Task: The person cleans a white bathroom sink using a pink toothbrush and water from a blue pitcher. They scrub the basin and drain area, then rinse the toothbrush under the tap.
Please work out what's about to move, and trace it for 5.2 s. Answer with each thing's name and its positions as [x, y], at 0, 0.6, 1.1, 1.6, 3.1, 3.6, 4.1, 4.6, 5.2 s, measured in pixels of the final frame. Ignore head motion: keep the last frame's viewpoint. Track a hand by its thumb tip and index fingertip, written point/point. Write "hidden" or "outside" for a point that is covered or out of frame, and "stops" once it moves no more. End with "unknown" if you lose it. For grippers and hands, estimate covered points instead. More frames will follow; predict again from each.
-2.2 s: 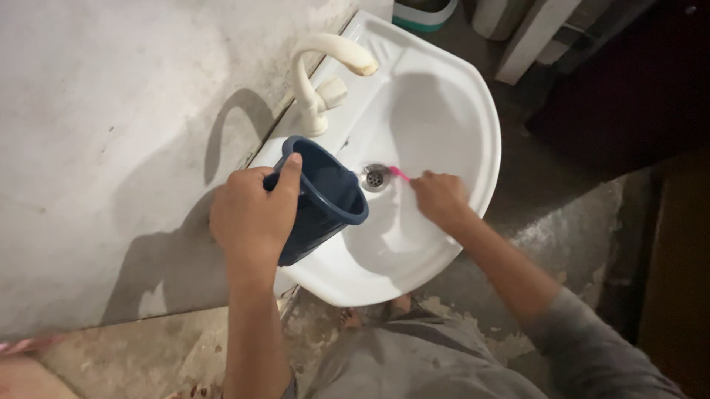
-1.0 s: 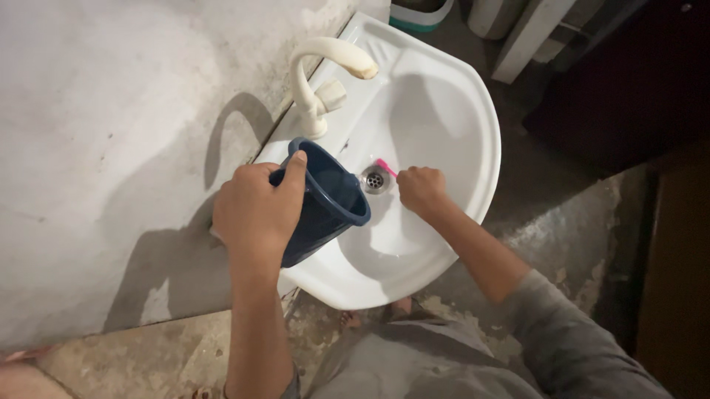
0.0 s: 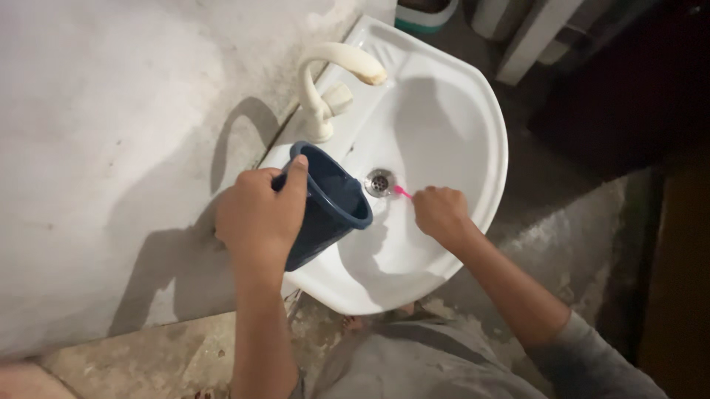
dark blue plastic pitcher: [322, 209] [320, 210] [321, 209] [325, 208] [332, 206] [335, 206] [334, 204] [334, 203] [313, 210]
pink toothbrush: [412, 197] [402, 183] [406, 189] [400, 180] [401, 181] [399, 177] [410, 184] [404, 176] [419, 186]
left hand: [302, 161]/[289, 195] [301, 160]/[287, 187] [301, 158]/[290, 193] [307, 156]/[293, 183] [323, 150]/[308, 177] [325, 148]/[310, 170] [323, 145]/[308, 170] [324, 148]/[308, 173] [275, 172]/[267, 202]
right hand: [424, 209]/[421, 211] [418, 197]/[416, 200] [421, 201]/[417, 200] [411, 196]/[410, 198] [412, 197]/[412, 201] [416, 189]/[414, 193] [424, 194]/[422, 197] [419, 188]/[417, 192] [424, 203]/[425, 203]

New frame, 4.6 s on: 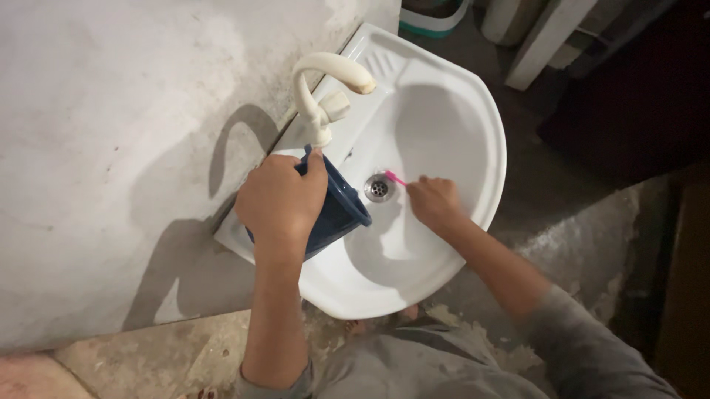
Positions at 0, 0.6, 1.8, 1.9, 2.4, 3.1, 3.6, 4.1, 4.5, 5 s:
dark blue plastic pitcher: [327, 211] [306, 218] [267, 223] [270, 223] [276, 224] [277, 224] [278, 227] [280, 226] [283, 225] [312, 229]
pink toothbrush: [405, 184] [419, 193] [360, 215] [359, 209] [369, 196] [366, 193] [373, 220] [386, 201] [403, 198] [381, 233]
left hand: [317, 158]/[302, 181] [268, 180]/[261, 209] [214, 212]/[226, 252] [217, 212]/[228, 254] [222, 210]/[231, 243] [223, 214]/[230, 252] [228, 209]/[238, 241] [231, 213]/[240, 249] [237, 204]/[242, 237] [304, 183]/[291, 207]
right hand: [419, 196]/[417, 199] [424, 211]/[425, 210] [365, 233]/[367, 235] [367, 225]/[369, 227] [373, 218]/[375, 220] [371, 216]/[372, 218] [387, 237]/[385, 235] [401, 220]/[401, 222] [415, 216]/[415, 215] [403, 240]/[396, 236]

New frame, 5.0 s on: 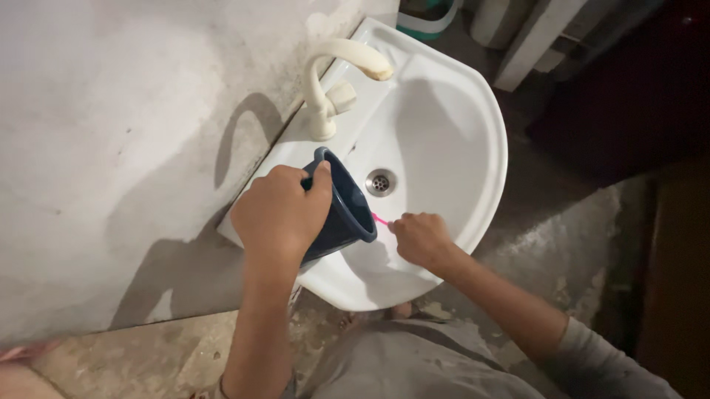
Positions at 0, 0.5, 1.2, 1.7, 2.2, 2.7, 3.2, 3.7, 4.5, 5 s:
dark blue plastic pitcher: [331, 213] [346, 218] [330, 189] [332, 182] [261, 229] [253, 238] [241, 249] [243, 229] stops
pink toothbrush: [387, 224] [387, 225] [410, 225] [411, 217] [410, 175] [407, 184] [410, 184] [399, 182] [388, 205] [379, 196]
left hand: [325, 165]/[308, 191] [352, 157]/[332, 179] [401, 167]/[381, 191] [352, 168]/[336, 202] [195, 248]/[215, 289] [181, 270]/[207, 313] [171, 288]/[205, 313] [179, 270]/[216, 306] [185, 269]/[222, 306] [186, 268]/[222, 304]
right hand: [409, 230]/[401, 228] [410, 235]/[393, 227] [427, 236]/[425, 237] [429, 227]/[428, 229] [418, 192]/[417, 192] [422, 198]/[421, 200] [424, 193]/[420, 193] [422, 188]/[409, 187] [403, 219]/[399, 217] [399, 212]/[398, 212]

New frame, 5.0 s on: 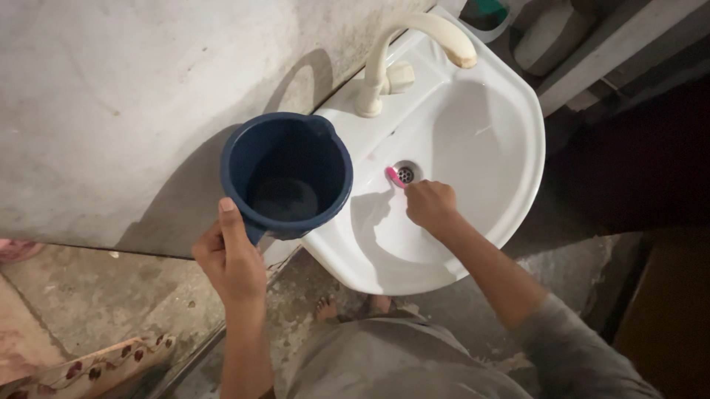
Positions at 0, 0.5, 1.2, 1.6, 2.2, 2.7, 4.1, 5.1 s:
dark blue plastic pitcher: [286, 176] [286, 176] [288, 177] [285, 172] [286, 175] [289, 175] [289, 175] [292, 193]
pink toothbrush: [404, 186] [411, 201] [391, 193] [391, 179] [391, 180] [395, 178] [423, 200] [424, 202]
left hand: [221, 205]/[246, 250] [221, 204]/[246, 250] [224, 204]/[247, 252] [223, 200]/[249, 244] [222, 200]/[247, 247] [224, 203]/[249, 250] [226, 206]/[248, 253] [231, 232]/[262, 268]
right hand: [419, 206]/[418, 206] [424, 215]/[421, 213] [393, 209]/[393, 211] [389, 203]/[389, 206] [389, 202]/[390, 203] [393, 200]/[397, 193] [437, 215]/[432, 213] [438, 208]/[429, 202]

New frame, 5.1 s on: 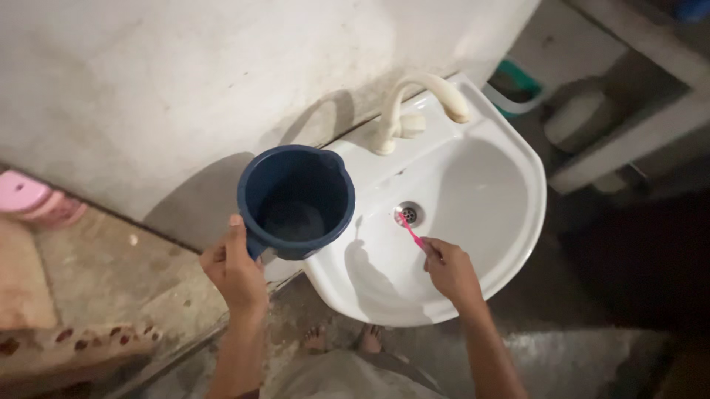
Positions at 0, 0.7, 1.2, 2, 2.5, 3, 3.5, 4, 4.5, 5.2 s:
dark blue plastic pitcher: [295, 202] [257, 256] [255, 231] [302, 175] stops
pink toothbrush: [417, 238] [412, 242] [430, 234] [433, 234] [438, 233] [433, 235] [433, 232] [433, 215] [426, 216] [435, 231]
left hand: [231, 219]/[250, 258] [195, 304]/[227, 327] [186, 279]/[212, 279] [311, 274]/[289, 268] [430, 210]/[439, 208] [436, 220]/[439, 210] [439, 214]/[433, 197] [438, 201]/[429, 181] [430, 205]/[420, 180] [439, 216]/[431, 197]
right hand: [428, 246]/[423, 240] [421, 249]/[418, 241] [437, 240]/[429, 230] [444, 240]/[443, 219] [466, 197]/[464, 198] [415, 119]/[412, 126] [419, 148]/[423, 113] [420, 141]/[419, 111] [437, 162]/[428, 154] [445, 180]/[439, 179]

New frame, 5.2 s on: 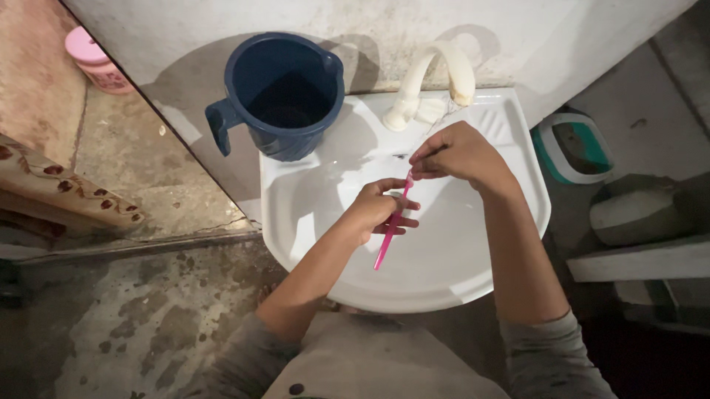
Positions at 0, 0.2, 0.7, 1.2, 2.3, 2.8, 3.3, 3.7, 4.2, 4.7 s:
pink toothbrush: [395, 219] [394, 219] [394, 219] [394, 218] [418, 292] [481, 255] [434, 210] [442, 190] [446, 186] [448, 184]
left hand: [404, 204]/[409, 186] [402, 204]/[407, 184] [401, 204]/[405, 184] [403, 202]/[406, 181] [396, 159]/[403, 157] [407, 169]/[416, 167] [392, 157]/[398, 146] [411, 158]/[418, 152] [405, 166]/[414, 157] [395, 159]/[403, 149]
right hand: [422, 166]/[417, 163] [419, 160]/[415, 158] [416, 156]/[413, 153] [419, 159]/[415, 153] [446, 299]/[432, 286] [485, 275]/[482, 276] [437, 217]/[431, 203] [443, 183]/[432, 176] [448, 186]/[439, 180] [451, 185]/[442, 176]

